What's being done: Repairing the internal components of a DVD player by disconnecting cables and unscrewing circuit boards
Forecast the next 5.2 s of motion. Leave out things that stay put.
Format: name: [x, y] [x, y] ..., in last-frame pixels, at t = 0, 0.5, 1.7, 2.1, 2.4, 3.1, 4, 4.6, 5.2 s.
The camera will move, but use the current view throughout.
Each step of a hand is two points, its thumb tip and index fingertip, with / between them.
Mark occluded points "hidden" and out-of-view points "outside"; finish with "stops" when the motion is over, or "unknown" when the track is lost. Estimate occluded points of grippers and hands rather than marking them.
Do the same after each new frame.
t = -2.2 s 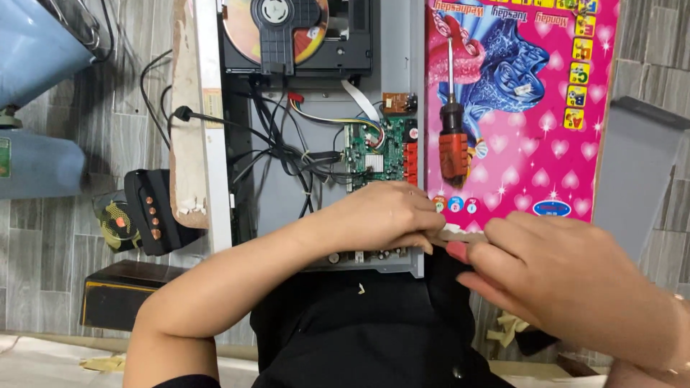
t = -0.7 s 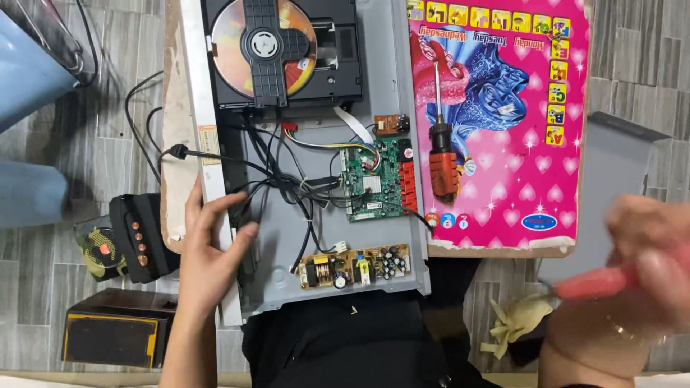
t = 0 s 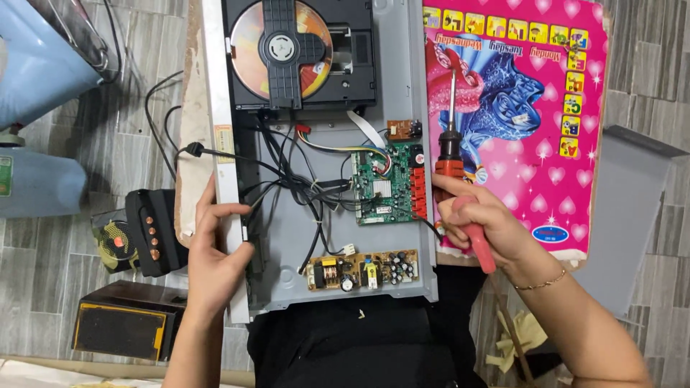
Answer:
open gray DVD player: [321, 148] [296, 126] [312, 111] stops
long pink-handled screwdriver: [487, 264] [472, 181] [520, 203] [575, 212] [529, 188] [508, 179] [509, 176] [500, 179] [496, 171]
left hand: [249, 247]/[252, 211] [261, 236]/[255, 215] [306, 214]/[284, 178] [317, 218]/[314, 201] [350, 233]/[359, 217] [349, 233]/[356, 220] [350, 232]/[356, 222] [351, 228]/[356, 216] [484, 182]/[508, 163]
right hand: [454, 221]/[428, 174] [441, 138]/[409, 111] [518, 158]/[505, 137] [645, 200]/[636, 208] [563, 180]/[581, 184] [537, 167]/[553, 170] [537, 156]/[550, 161] [494, 192]/[500, 174] [547, 188]/[517, 187]

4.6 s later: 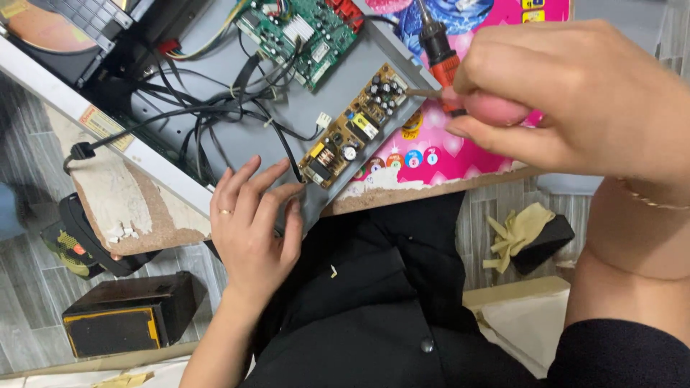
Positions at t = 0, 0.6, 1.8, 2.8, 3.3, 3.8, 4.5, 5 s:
long pink-handled screwdriver: [474, 103] [471, 86] hidden [506, 63] [488, 78] [503, 35] [465, 75] [499, 49]
left hand: [297, 203]/[299, 188] [452, 110]/[483, 75] [445, 90]/[461, 77] [453, 84]/[446, 71] [439, 93]/[445, 82] [429, 86]/[442, 73] [430, 83]/[438, 74] [436, 77]/[443, 57]
right hand: [468, 123]/[472, 96] [548, 96]/[504, 104] [521, 117]/[478, 99] [515, 117]/[464, 77] [516, 109]/[473, 88] [525, 99]/[483, 83] [511, 99]/[483, 61] [516, 60]/[516, 16]

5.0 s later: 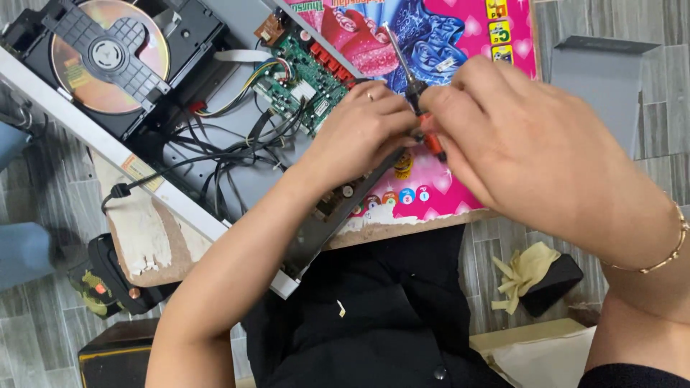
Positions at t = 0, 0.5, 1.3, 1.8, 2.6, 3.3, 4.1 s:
long pink-handled screwdriver: [429, 124] [429, 138] [417, 145] [416, 149] [426, 155] [435, 149] [446, 133]
left hand: [406, 142]/[408, 128] [414, 155]/[406, 137] [407, 150]/[405, 141] [405, 152]/[409, 139] [405, 149]/[402, 135] [405, 151]/[396, 135] [413, 158]/[410, 138]
right hand: [443, 130]/[435, 103] [442, 137]/[444, 110] [453, 166]/[432, 137] [459, 166]/[435, 143] [425, 188]/[431, 140] [416, 156]/[468, 137] [443, 161]/[432, 140]

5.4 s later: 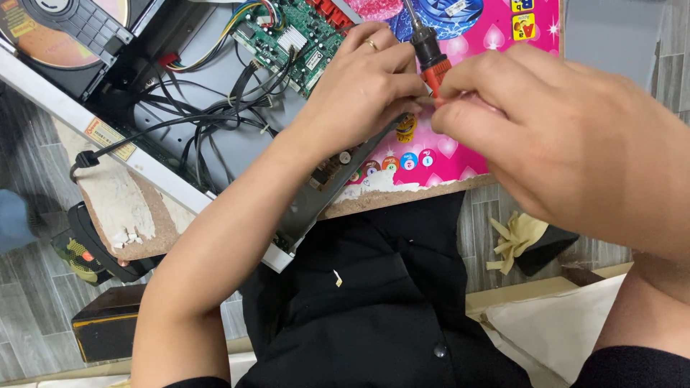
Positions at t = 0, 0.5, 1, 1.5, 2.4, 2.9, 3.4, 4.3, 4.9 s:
long pink-handled screwdriver: [444, 101] [451, 97] [451, 94] [454, 91] [436, 99] [440, 106] [457, 94] [607, 82] [597, 85]
left hand: [415, 104]/[420, 94] [412, 103]/[419, 92] [419, 107]/[413, 86] [422, 102]/[410, 82] [419, 105]/[420, 89] [411, 102]/[416, 94] [397, 108]/[386, 91] [375, 45]/[401, 50] [421, 15]/[410, 39]
right hand: [477, 142]/[445, 107] [489, 132]/[451, 108] [470, 96]/[460, 67] [443, 87]/[496, 45] [469, 134]/[444, 93] [471, 138]/[454, 128] [479, 94]/[475, 75] [689, 100]/[689, 59] [639, 101]/[667, 90]

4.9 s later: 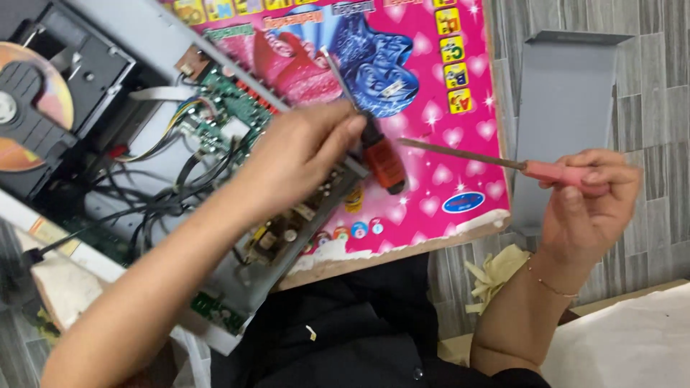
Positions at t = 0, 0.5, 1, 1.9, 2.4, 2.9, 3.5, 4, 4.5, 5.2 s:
long pink-handled screwdriver: [528, 168] [449, 168] [455, 165] [329, 312] [331, 314] [333, 306] [327, 317] [297, 338] [254, 354] [250, 363]
left hand: [356, 125]/[349, 141] [386, 6]/outside unknown
right hand: [563, 187]/[587, 177] [478, 185]/[492, 173] [490, 178]/[508, 157] [368, 347]/[374, 312] [369, 354]/[364, 324] [369, 340]/[372, 320] [369, 351]/[349, 340] [313, 360]/[305, 336] outside/[248, 360] [288, 366]/[243, 372]

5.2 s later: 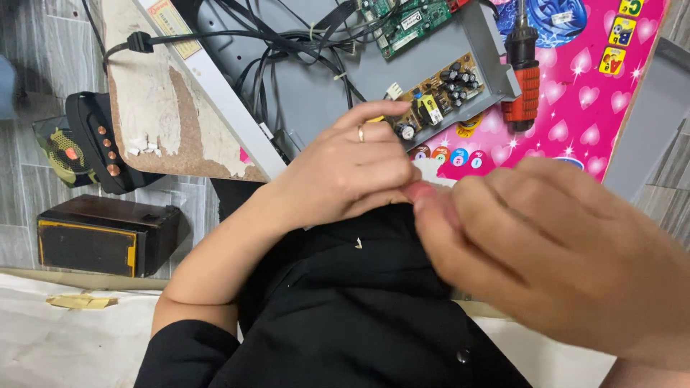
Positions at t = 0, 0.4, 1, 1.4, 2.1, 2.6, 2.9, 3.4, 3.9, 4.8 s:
long pink-handled screwdriver: [420, 195] [425, 203] [401, 199] [480, 236] [459, 228] [490, 198] [498, 234] [443, 229] [390, 186] hidden
left hand: [421, 193]/[404, 179] [412, 219]/[435, 180] [414, 206]/[403, 188] [374, 189]/[409, 182] [393, 179]/[392, 170] [403, 176]/[399, 170] [391, 187]/[405, 186] [380, 185]/[375, 181] [380, 181]/[399, 177] [381, 185]/[397, 184]
right hand: [462, 208]/[422, 197] [454, 245]/[413, 219] [445, 310]/[472, 292] [476, 305]/[488, 241] [398, 266]/[470, 247] [442, 241]/[474, 233] [501, 325]/[480, 317] [403, 273]/[413, 280] [435, 213]/[427, 216] [416, 295]/[448, 274]

